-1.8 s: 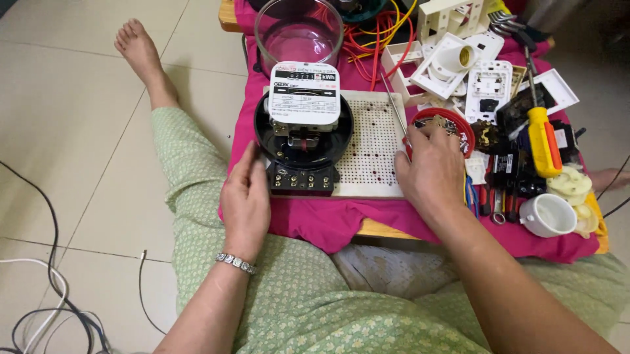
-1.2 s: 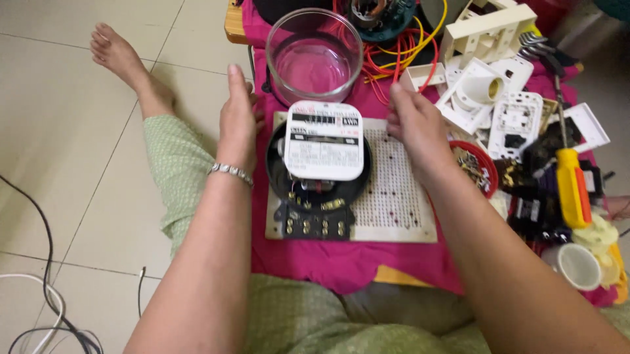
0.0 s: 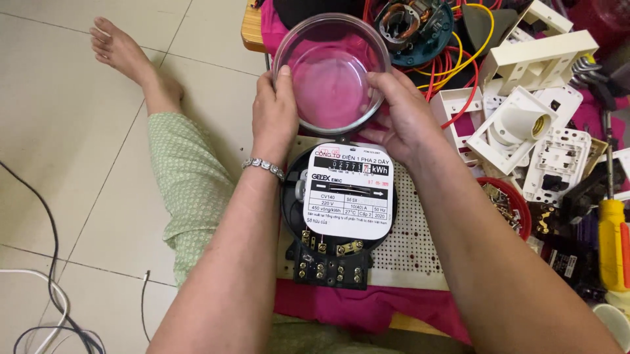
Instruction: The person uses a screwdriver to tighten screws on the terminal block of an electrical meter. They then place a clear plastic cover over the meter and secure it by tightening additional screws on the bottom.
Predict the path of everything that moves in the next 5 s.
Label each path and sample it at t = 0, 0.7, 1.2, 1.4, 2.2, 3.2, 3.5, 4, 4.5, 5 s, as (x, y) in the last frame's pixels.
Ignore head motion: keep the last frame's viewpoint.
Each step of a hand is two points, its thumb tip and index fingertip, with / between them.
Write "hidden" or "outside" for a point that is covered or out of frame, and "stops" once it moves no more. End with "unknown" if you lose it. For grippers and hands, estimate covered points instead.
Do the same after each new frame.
clear round meter cover: (331, 75) (371, 64) (510, 159) (520, 214) (497, 253) (490, 237) (490, 242) (493, 240) (501, 237) (516, 218)
left hand: (283, 71)/(280, 76) (311, 61)/(288, 51) (502, 229)/(468, 131) (504, 306)/(487, 206) (414, 250)/(459, 269) (446, 282)/(447, 200) (406, 282)/(463, 206) (405, 275)/(435, 201) (463, 322)/(434, 183) (419, 274)/(441, 269)
right hand: (371, 80)/(374, 66) (443, 102)/(427, 67) (578, 251)/(558, 203) (588, 304)/(598, 221) (604, 331)/outside (592, 265)/(558, 254) (600, 263)/(556, 249) (627, 268)/(564, 268) (604, 248)/(565, 277) (617, 263)/(577, 263)

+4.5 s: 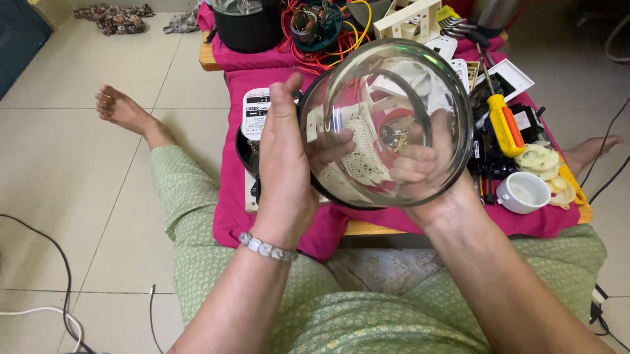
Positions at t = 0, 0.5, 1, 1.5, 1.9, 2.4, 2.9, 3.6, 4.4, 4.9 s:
clear round meter cover: (385, 124) (394, 110) (377, 129) (382, 143) (335, 116) (268, 78) (263, 84) (271, 84) (276, 108) (283, 117)
left hand: (276, 91)/(301, 75) (298, 124)/(320, 126) (279, 119)/(307, 132) (289, 113)/(315, 136) (249, 92)/(275, 97) (208, 78)/(211, 88) (212, 86)/(229, 92) (223, 97)/(228, 94) (229, 101)/(237, 111) (238, 115)/(247, 116)
right hand: (449, 109)/(425, 132) (458, 116)/(438, 126) (448, 92)/(416, 101) (441, 118)/(422, 127) (399, 127)/(386, 114) (338, 86)/(328, 92) (326, 89)/(318, 91) (331, 83)/(326, 87) (328, 116)/(322, 111) (329, 121)/(333, 116)

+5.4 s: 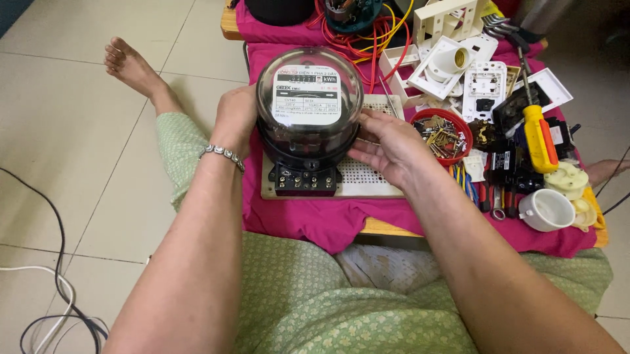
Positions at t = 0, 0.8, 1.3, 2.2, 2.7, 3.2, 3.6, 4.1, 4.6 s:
red-handled screwdriver: hidden hidden (406, 141) (408, 139) (501, 115) (487, 121) (474, 130) stops
left hand: (263, 83)/(271, 95) (259, 90)/(275, 103) (238, 75)/(260, 96) (236, 95)/(264, 90) (230, 105)/(261, 96) stops
right hand: (358, 113)/(363, 108) (355, 119)/(355, 117) (353, 131)/(356, 121) (405, 161)/(417, 145) (484, 132)/(497, 136) (472, 134)/(493, 118) (429, 157)/(431, 153) (427, 164)/(431, 153) (435, 159)/(437, 150)

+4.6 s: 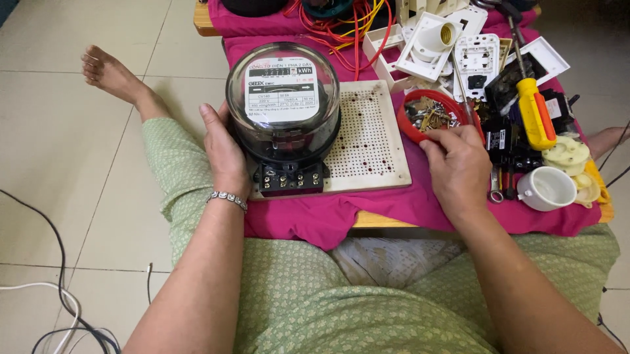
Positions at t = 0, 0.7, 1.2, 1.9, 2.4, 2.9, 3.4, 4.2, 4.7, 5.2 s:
clear round meter cover: (283, 100) (283, 100) (283, 100) (300, 115) (321, 108) (323, 107) (329, 105) stops
red bowl of screws: (431, 116) (376, 110) (404, 112) stops
black electric meter with white dial: (286, 125) (286, 125) (287, 124) (299, 142) (321, 136) (324, 132) (329, 131) stops
white perforated board: (353, 138) (353, 138) (348, 151) (362, 164) (379, 162) (375, 161) (365, 165) stops
left hand: (203, 105)/(236, 93) (202, 100)/(235, 91) (213, 96)/(233, 97) (238, 97)/(264, 117) (258, 92)/(283, 108) (252, 104)/(272, 100) (266, 121)/(276, 102) stops
right hand: (423, 145)/(425, 136) (379, 143)/(377, 135) (392, 135)/(393, 133) (399, 165)/(411, 150) (412, 155)/(420, 145) (414, 159)/(430, 135) (375, 159)/(381, 121) (345, 168)/(381, 113) (341, 169)/(380, 112) (397, 151)/(402, 130)

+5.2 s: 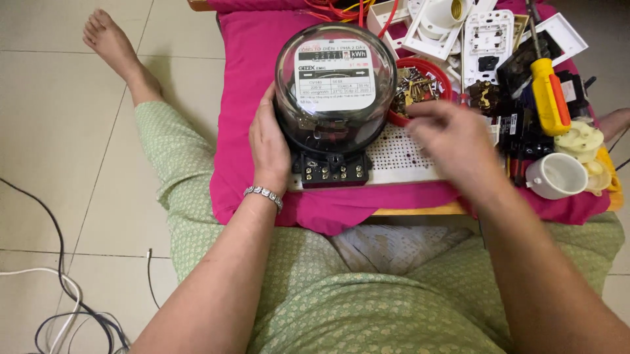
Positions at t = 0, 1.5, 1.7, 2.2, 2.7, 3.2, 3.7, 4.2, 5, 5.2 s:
small metal screw: hidden hidden hidden hidden (425, 111) (459, 76) (367, 149) (347, 151) (378, 144) (378, 144)
right hand: (409, 134)/(414, 110) (446, 88)/(436, 81) (453, 85)/(439, 80) (449, 99)/(440, 98) (431, 112)/(433, 110) (466, 85)/(466, 78) (376, 144)/(376, 125) (355, 150)/(352, 140) (387, 134)/(388, 92) (385, 135)/(386, 91)

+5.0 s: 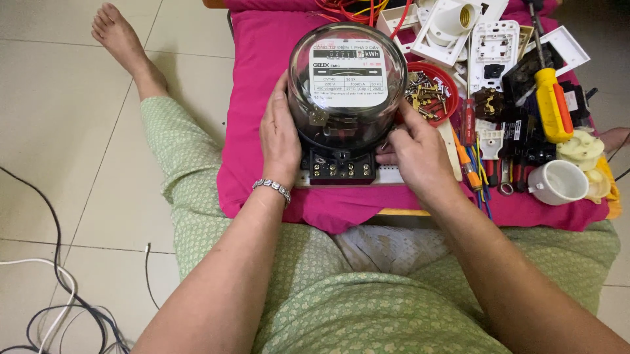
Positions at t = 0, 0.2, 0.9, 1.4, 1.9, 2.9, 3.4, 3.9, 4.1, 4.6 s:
small metal screw: (385, 145) (385, 145) (357, 149) (348, 153) (344, 153) hidden hidden hidden hidden hidden
right hand: (394, 135)/(396, 94) (392, 136)/(394, 94) (364, 148)/(367, 138) (353, 152)/(354, 144) (349, 152)/(345, 148) (349, 158)/(354, 154) (353, 155)/(350, 152) (350, 157)/(357, 156) (350, 153)/(363, 158) (348, 161)/(356, 157)

